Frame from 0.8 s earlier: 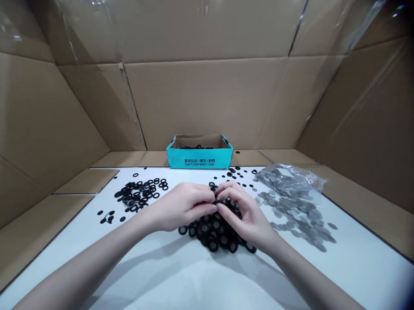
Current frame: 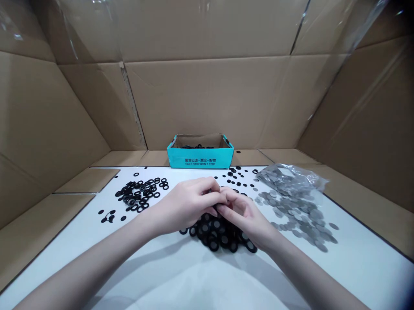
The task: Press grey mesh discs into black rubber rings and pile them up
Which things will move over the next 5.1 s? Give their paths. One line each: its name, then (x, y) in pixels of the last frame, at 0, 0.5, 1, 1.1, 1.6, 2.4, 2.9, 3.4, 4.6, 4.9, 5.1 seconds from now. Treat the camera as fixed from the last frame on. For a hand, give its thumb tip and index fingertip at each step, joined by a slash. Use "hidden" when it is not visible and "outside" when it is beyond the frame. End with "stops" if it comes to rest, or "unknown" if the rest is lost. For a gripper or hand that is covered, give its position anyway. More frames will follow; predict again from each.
black rubber ring with mesh insert: (217, 207) (214, 209) (214, 209) (221, 202) (222, 214) hidden hidden hidden hidden hidden hidden
black rubber ring: hidden hidden hidden hidden hidden hidden (143, 181) (141, 172) (205, 197) (205, 194) (201, 188)
grey mesh disc: hidden hidden hidden hidden hidden hidden hidden (278, 192) (212, 199) (219, 192) (254, 180)
left hand: (214, 201)/(225, 205) (208, 205)/(223, 211) (206, 206)/(228, 207) (203, 197)/(222, 190) (165, 182)/(165, 180) (143, 185)/(142, 182) (142, 184)/(140, 184) (147, 178)/(144, 182) (209, 202)/(202, 202) (210, 199)/(202, 200) (205, 194)/(198, 195)
right hand: (216, 204)/(218, 211) (213, 207)/(218, 214) (216, 206)/(219, 211) (221, 201)/(223, 204) (222, 212)/(227, 211) (270, 195)/(265, 194) (280, 207)/(280, 204) (276, 193)/(278, 191) (214, 199)/(210, 191) (224, 190)/(221, 183) (252, 182)/(254, 177)

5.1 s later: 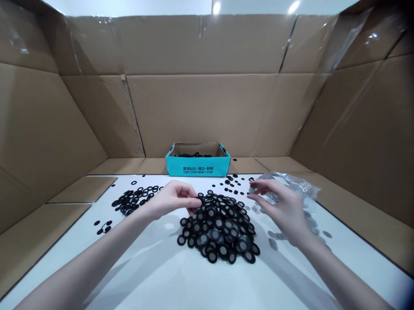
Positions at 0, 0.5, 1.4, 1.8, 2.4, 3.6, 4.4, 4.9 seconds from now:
black rubber ring: (200, 199) (200, 200) (208, 209) (205, 203) (212, 204) (209, 211) (210, 210) (214, 207)
grey mesh disc: (251, 190) (270, 206) (211, 212) (205, 206) (212, 204) (209, 211) (210, 210) (214, 207)
left hand: (204, 205)/(197, 206) (205, 206)/(197, 207) (211, 215)/(204, 215) (209, 207)/(204, 213) (211, 204)/(210, 210) (207, 214)/(207, 218) (206, 211)/(208, 216) (211, 211)/(211, 215)
right hand: (249, 193)/(250, 187) (268, 204)/(269, 198) (214, 209)/(206, 200) (208, 208)/(204, 199) (212, 210)/(215, 216) (215, 210)/(214, 214) (216, 209)/(214, 210) (220, 208)/(223, 216)

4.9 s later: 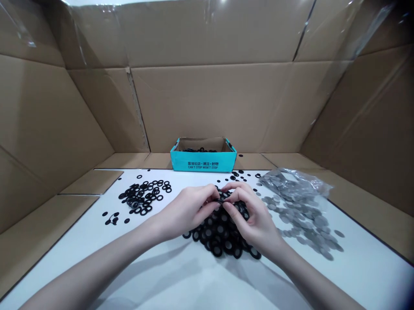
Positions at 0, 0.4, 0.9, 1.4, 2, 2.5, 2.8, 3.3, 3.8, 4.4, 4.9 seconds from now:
black rubber ring: (221, 201) (217, 203) (218, 204) (217, 206) (220, 208) (219, 212) (218, 214) (220, 208) (226, 204) hidden hidden
grey mesh disc: (221, 201) (217, 203) (218, 204) (217, 206) (220, 208) (219, 212) (218, 214) (220, 208) (226, 204) hidden hidden
left hand: (216, 204)/(217, 209) (215, 205)/(215, 208) (215, 208)/(213, 211) (215, 208)/(214, 213) (223, 214)/(227, 206) (213, 212)/(226, 214) (215, 219)/(223, 211) (189, 207)/(198, 188) (153, 197)/(149, 192) (152, 190)/(154, 185) (156, 188)/(158, 185)
right hand: (226, 202)/(229, 210) (222, 202)/(220, 202) (225, 204)/(227, 213) (223, 205)/(225, 213) (223, 205)/(215, 208) (218, 212)/(220, 219) (216, 212)/(216, 217) (221, 207)/(220, 210) (226, 201)/(227, 203) (279, 208)/(275, 202) (274, 206)/(272, 203)

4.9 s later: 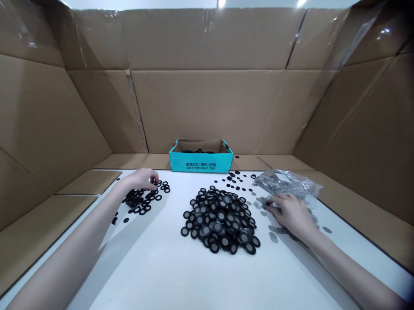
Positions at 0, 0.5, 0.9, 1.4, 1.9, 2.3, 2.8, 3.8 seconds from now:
black rubber ring: (157, 183) (159, 182) (168, 179) (194, 189) (211, 201) (212, 200) (215, 196) (214, 200)
grey mesh disc: hidden (267, 203) (266, 193) (215, 191) (214, 198) (214, 200) (215, 196) (214, 200)
left hand: (156, 188)/(157, 185) (159, 187)/(160, 184) (171, 183)/(172, 181) (197, 192)/(192, 192) (214, 204)/(210, 203) (216, 203)/(210, 202) (216, 195)/(211, 200) (211, 200)/(211, 203)
right hand: (268, 205)/(266, 202) (270, 202)/(268, 204) (267, 193)/(265, 194) (216, 189)/(217, 192) (212, 196)/(217, 197) (214, 198)/(219, 207) (215, 200)/(217, 205) (219, 203)/(226, 209)

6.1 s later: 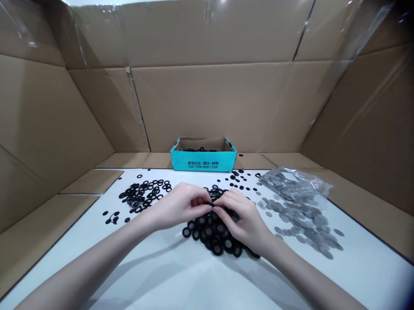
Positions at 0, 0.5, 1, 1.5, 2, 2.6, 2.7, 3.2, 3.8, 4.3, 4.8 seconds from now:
black rubber ring: (212, 205) (212, 207) (216, 203) (215, 207) (217, 203) (218, 202) (218, 201) (219, 203) (218, 212) (220, 201) (217, 205)
grey mesh disc: (212, 205) (212, 207) (216, 203) (215, 207) (217, 203) (218, 202) (218, 201) (219, 203) (218, 212) (220, 201) (217, 205)
left hand: (209, 208)/(208, 213) (208, 210)/(205, 215) (213, 203)/(212, 209) (211, 209)/(208, 215) (213, 205)/(212, 210) (216, 206)/(215, 210) (216, 205)/(214, 210) (221, 213)/(221, 204) (210, 210)/(226, 216) (214, 202)/(213, 208) (211, 205)/(205, 213)
right hand: (216, 206)/(215, 213) (216, 208)/(222, 220) (219, 206)/(225, 216) (218, 209)/(220, 219) (220, 204)/(221, 213) (221, 204)/(225, 215) (221, 203)/(224, 214) (225, 199)/(223, 213) (217, 213)/(219, 220) (217, 204)/(220, 205) (216, 206)/(219, 211)

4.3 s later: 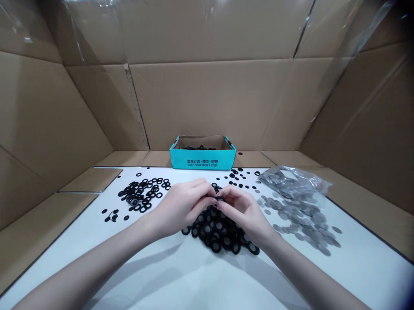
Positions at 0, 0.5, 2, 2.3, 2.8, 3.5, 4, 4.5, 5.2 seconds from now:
black rubber ring: (219, 199) (216, 202) (214, 209) (215, 208) (214, 208) (217, 199) (216, 202) (215, 202) (221, 206)
grey mesh disc: (219, 199) (216, 202) (214, 209) (215, 208) (214, 208) (217, 199) (216, 202) (215, 202) (221, 206)
left hand: (212, 199)/(212, 205) (210, 202)/(204, 211) (210, 202)/(218, 207) (212, 216)/(218, 207) (213, 215)/(217, 205) (214, 204)/(203, 214) (213, 207)/(206, 209) (212, 201)/(221, 200) (196, 194)/(201, 180)
right hand: (215, 201)/(219, 203) (215, 204)/(218, 209) (212, 209)/(217, 214) (212, 210)/(217, 214) (212, 209)/(217, 213) (216, 199)/(217, 202) (216, 201)/(219, 206) (214, 201)/(216, 207) (220, 206)/(222, 210)

